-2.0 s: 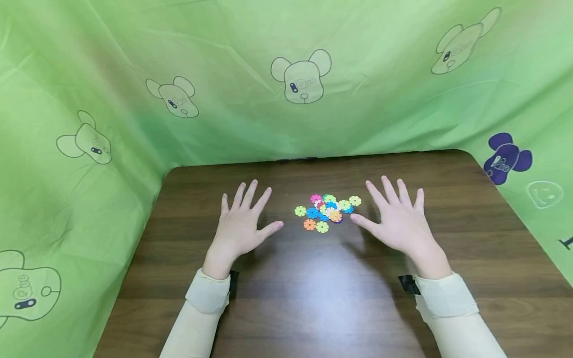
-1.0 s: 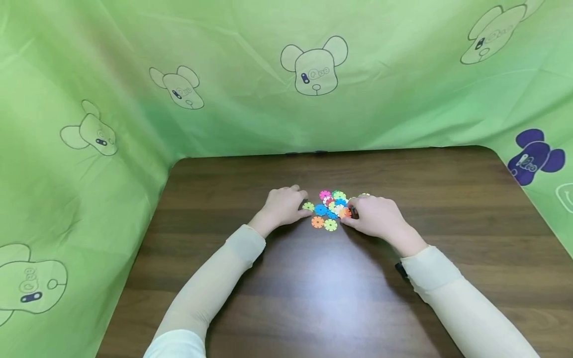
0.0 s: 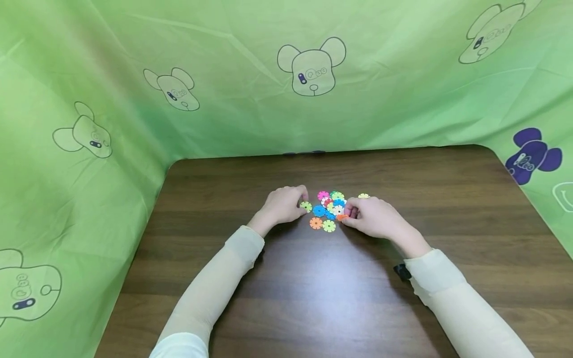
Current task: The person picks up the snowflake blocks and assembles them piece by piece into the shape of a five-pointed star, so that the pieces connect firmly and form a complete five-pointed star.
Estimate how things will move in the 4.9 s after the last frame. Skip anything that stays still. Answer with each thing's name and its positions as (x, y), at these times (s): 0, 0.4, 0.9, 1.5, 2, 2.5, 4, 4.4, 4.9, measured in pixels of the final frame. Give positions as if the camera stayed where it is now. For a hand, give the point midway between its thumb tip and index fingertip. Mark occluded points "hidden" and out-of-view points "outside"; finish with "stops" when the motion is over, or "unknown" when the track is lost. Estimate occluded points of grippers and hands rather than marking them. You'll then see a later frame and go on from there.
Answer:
lime snowflake block: (306, 207) (312, 204) (319, 211) (321, 212) (323, 214) (299, 208) (310, 207) (318, 210) (320, 212)
orange snowflake block: (342, 217) (344, 206) (333, 209) (332, 212) (332, 212) (309, 207) (320, 204) (328, 205) (328, 206)
lime snowflake block: (352, 202) (352, 202) (352, 202) (352, 202) (352, 202) (352, 202) (336, 214) (329, 213) (328, 216)
left hand: (322, 206) (326, 204) (331, 213) (334, 211) (336, 214) (315, 210) (324, 209) (332, 211) (332, 215)
right hand: (360, 219) (359, 212) (350, 216) (345, 216) (346, 217) (374, 199) (353, 222) stops

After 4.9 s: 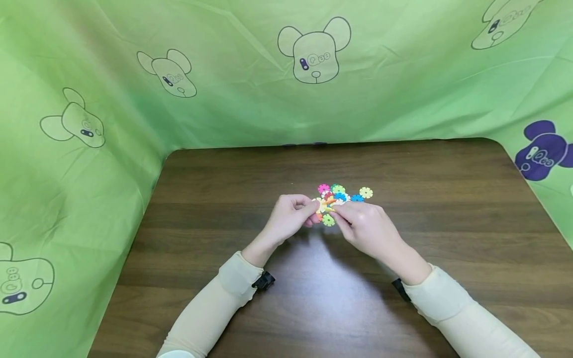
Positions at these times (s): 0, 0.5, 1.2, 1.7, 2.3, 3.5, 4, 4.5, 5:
lime snowflake block: (321, 206) (320, 210) (275, 217) (269, 218) stops
orange snowflake block: (329, 200) (329, 206) (284, 217) (278, 217) hidden hidden hidden hidden hidden
lime snowflake block: (329, 210) (327, 214) (283, 224) (274, 224) hidden (276, 226) stops
lime snowflake block: (366, 193) (366, 193) (366, 192) (366, 191) (367, 191) (361, 194) (341, 205) (335, 206) (334, 206)
orange snowflake block: (317, 218) (317, 218) (317, 218) (317, 218) (316, 216) (315, 207) (322, 206) stops
left hand: (333, 209) (332, 213) (290, 222) (280, 212) (328, 221) (329, 205) (335, 206) stops
right hand: (351, 218) (344, 220) (381, 192) (380, 193) (382, 193) (374, 197) (357, 211) (352, 213) (350, 213)

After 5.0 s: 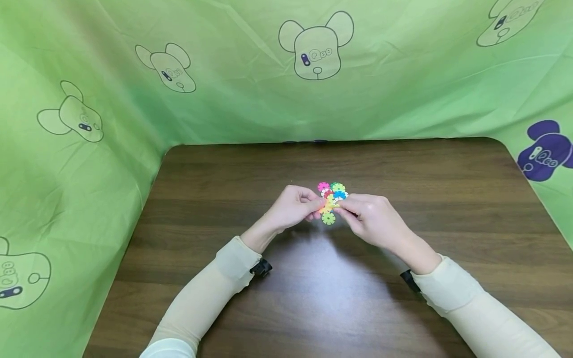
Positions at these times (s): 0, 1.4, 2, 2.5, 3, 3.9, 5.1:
lime snowflake block: (334, 205) (307, 200) (318, 196) (330, 196) (333, 197) (335, 201) (284, 198)
orange snowflake block: (326, 206) (298, 201) (308, 199) (322, 200) (326, 202) (328, 205) (275, 200)
blue snowflake block: hidden (357, 198) (358, 197) (341, 206) (339, 205) (335, 208) (283, 204)
left hand: (339, 206) (312, 200) (322, 198) (337, 200) (340, 202) (343, 205) (288, 199)
right hand: (351, 212) (373, 199) (372, 203) (355, 211) (354, 210) (352, 213) (356, 204)

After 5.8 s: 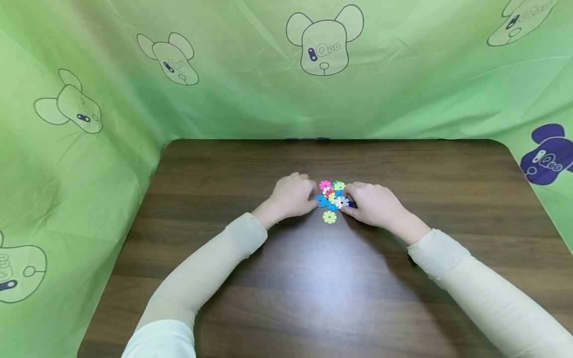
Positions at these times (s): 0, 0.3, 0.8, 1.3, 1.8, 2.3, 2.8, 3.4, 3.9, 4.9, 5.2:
white snowflake block: (342, 202) (342, 206) (348, 204) (347, 203) (340, 206) (337, 206) (322, 197) (310, 194) (319, 193) (336, 192) (338, 194)
blue snowflake block: (321, 201) (321, 200) (323, 201) (328, 202) (330, 206) (328, 206) (311, 198) (299, 195) (307, 194) (328, 195) (329, 198)
dark blue snowflake block: (348, 210) (348, 210) (348, 210) (348, 210) (348, 210) (348, 210) (348, 210) (349, 206) (349, 207) (339, 199) (337, 201)
left hand: (331, 199) (334, 203) (334, 202) (340, 204) (341, 208) (341, 211) (324, 201) (311, 198) (320, 198) (340, 198) (341, 202)

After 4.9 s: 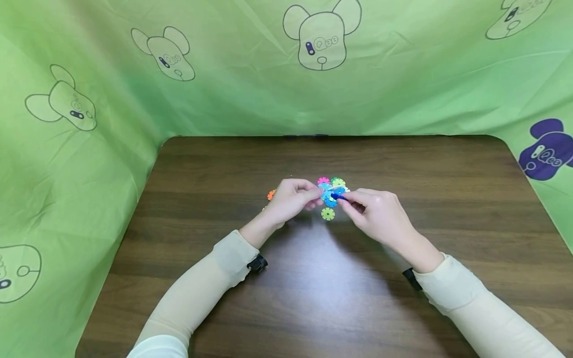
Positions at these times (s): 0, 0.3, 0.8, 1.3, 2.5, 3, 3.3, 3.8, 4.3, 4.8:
white snowflake block: (335, 189) (336, 191) (335, 195) (315, 210) (297, 224) stops
blue snowflake block: (326, 192) (327, 195) (325, 199) (305, 212) (287, 226) stops
dark blue snowflake block: (338, 196) (336, 198) (334, 201) (314, 219) (293, 233) stops
green snowflake block: (318, 199) (318, 199) (318, 199) (318, 199) (318, 199) (319, 198) (317, 198) (318, 196) (324, 190) (328, 193)
left hand: (339, 195) (339, 198) (338, 203) (318, 217) (322, 200) (333, 200) (332, 201) (335, 196) (338, 192) (341, 195)

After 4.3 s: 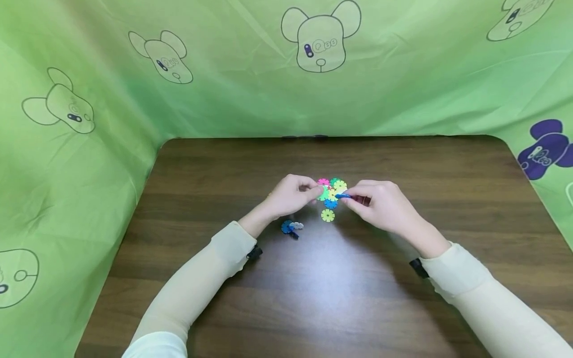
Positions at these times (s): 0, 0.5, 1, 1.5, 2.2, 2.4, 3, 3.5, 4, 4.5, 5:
green snowflake block: (323, 193) (327, 195) (325, 200) (316, 196) (291, 185) (293, 185) (318, 195) (324, 197) (327, 199) (326, 202) (301, 206)
blue snowflake block: (343, 196) (339, 196) (333, 201) (326, 196) (301, 184) (304, 184) (326, 190) (332, 193) (336, 195) (335, 199) (310, 204)
lime snowflake block: (328, 215) (328, 215) (328, 215) (328, 215) (328, 214) (331, 215) (337, 200) (336, 201) (335, 203) (333, 206) (308, 211)
left hand: (337, 194) (341, 197) (338, 202) (330, 196) (305, 184) (308, 185) (331, 197) (339, 199) (341, 203) (339, 205) (315, 209)
right hand: (359, 202) (354, 202) (350, 204) (347, 210) (343, 217) (347, 219) (352, 206) (354, 207) (353, 208) (350, 211) (361, 193)

